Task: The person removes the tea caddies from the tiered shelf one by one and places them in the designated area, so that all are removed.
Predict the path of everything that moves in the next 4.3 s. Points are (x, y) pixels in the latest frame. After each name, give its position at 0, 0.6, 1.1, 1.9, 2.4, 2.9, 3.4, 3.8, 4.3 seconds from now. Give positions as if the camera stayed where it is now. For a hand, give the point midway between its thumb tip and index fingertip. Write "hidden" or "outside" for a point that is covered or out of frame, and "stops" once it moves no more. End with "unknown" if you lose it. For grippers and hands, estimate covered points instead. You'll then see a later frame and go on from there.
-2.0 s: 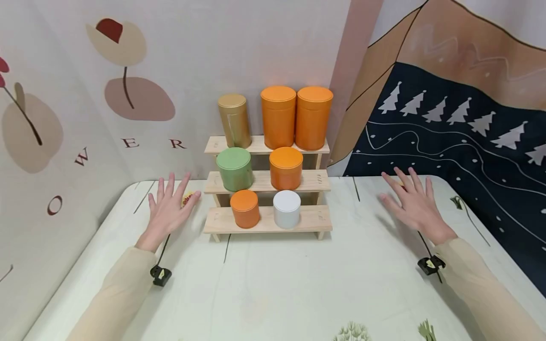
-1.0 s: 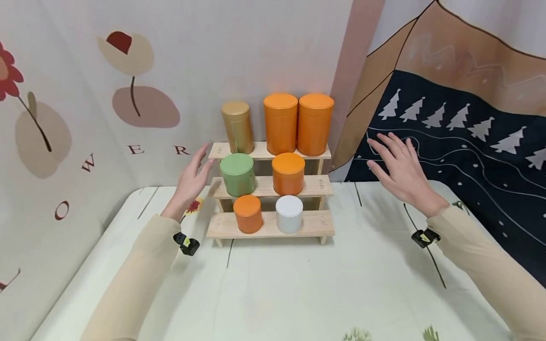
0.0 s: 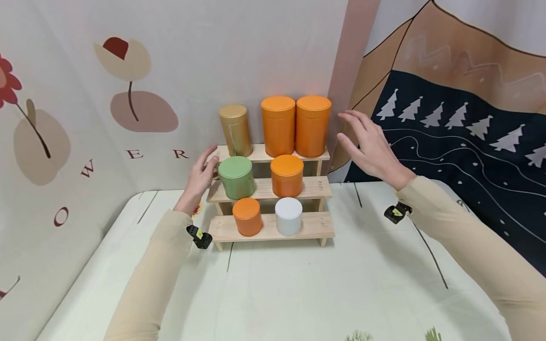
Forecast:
tall orange tea caddy: (312, 126) (312, 126) (312, 125) (314, 125) (322, 125) (334, 125) (349, 126) (357, 130) (360, 142)
right hand: (333, 125) (320, 106) (312, 100) (311, 101) (320, 101) (334, 102) (350, 102) (357, 106) (362, 121)

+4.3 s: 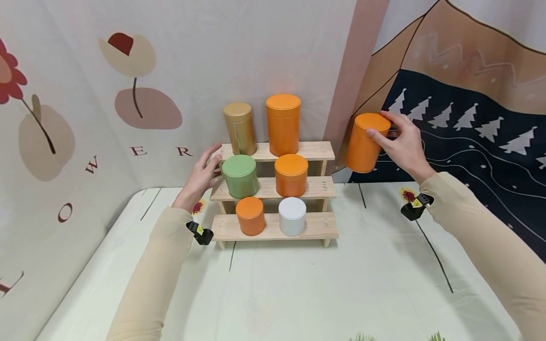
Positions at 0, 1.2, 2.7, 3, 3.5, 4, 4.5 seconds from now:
tall orange tea caddy: (366, 142) (355, 175) (348, 184) stops
right hand: (368, 121) (355, 159) (351, 165) (351, 159) (348, 153) (342, 141) (332, 132)

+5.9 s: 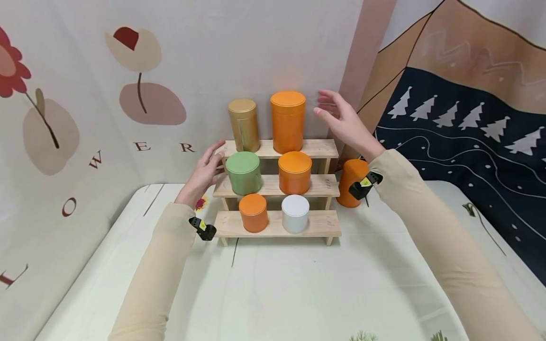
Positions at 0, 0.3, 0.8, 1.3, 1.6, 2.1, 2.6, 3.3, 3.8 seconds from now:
tall orange tea caddy: (288, 121) (288, 121) (288, 122) (289, 122) (292, 121) (297, 121) (310, 118) (325, 118) (337, 120)
right hand: (309, 100) (299, 95) (286, 93) (283, 97) (286, 97) (294, 99) (307, 97) (325, 97) (338, 99)

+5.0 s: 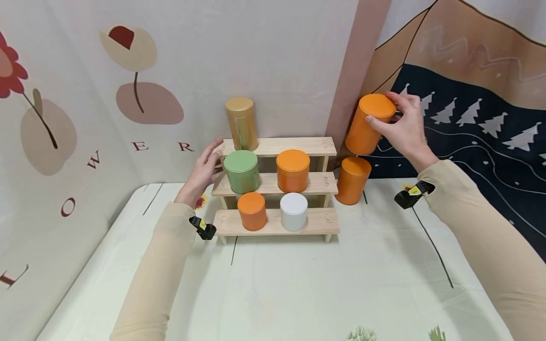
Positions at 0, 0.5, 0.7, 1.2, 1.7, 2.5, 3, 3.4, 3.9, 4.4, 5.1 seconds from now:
tall orange tea caddy: (369, 124) (380, 129) (384, 134) (387, 147) (385, 162) (381, 176) stops
right hand: (371, 104) (384, 110) (387, 114) (389, 130) (387, 145) (384, 160) (382, 164) (380, 166) (380, 166) (384, 160) (374, 147)

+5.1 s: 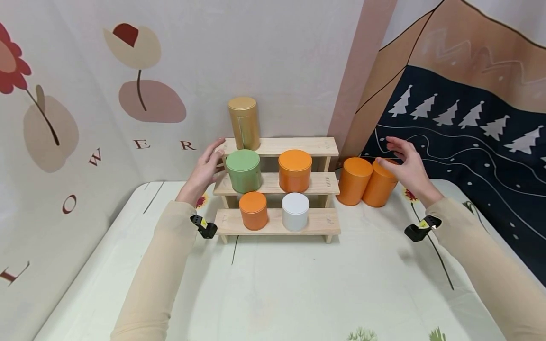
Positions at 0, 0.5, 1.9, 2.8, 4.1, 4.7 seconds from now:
tall gold tea caddy: (244, 123) (244, 123) (244, 123) (244, 123) (248, 124) (263, 126)
right hand: (376, 148) (362, 140) (291, 130) (262, 106) (240, 105) (256, 105)

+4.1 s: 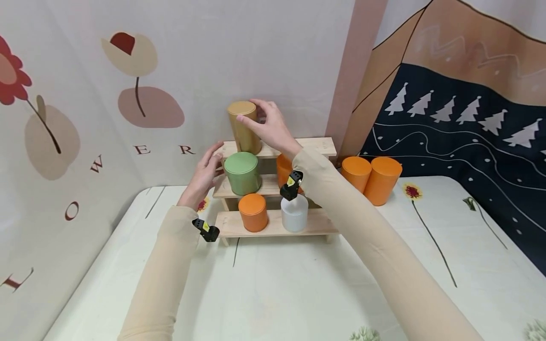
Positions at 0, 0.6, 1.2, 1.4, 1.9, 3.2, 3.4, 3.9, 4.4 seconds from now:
tall gold tea caddy: (246, 127) (261, 127) (277, 123) (283, 121) (299, 122) (344, 123) (350, 124) (366, 127) (380, 133)
right hand: (237, 108) (252, 108) (269, 104) (276, 103) (293, 104) (344, 103) (350, 104) (368, 108) (382, 115)

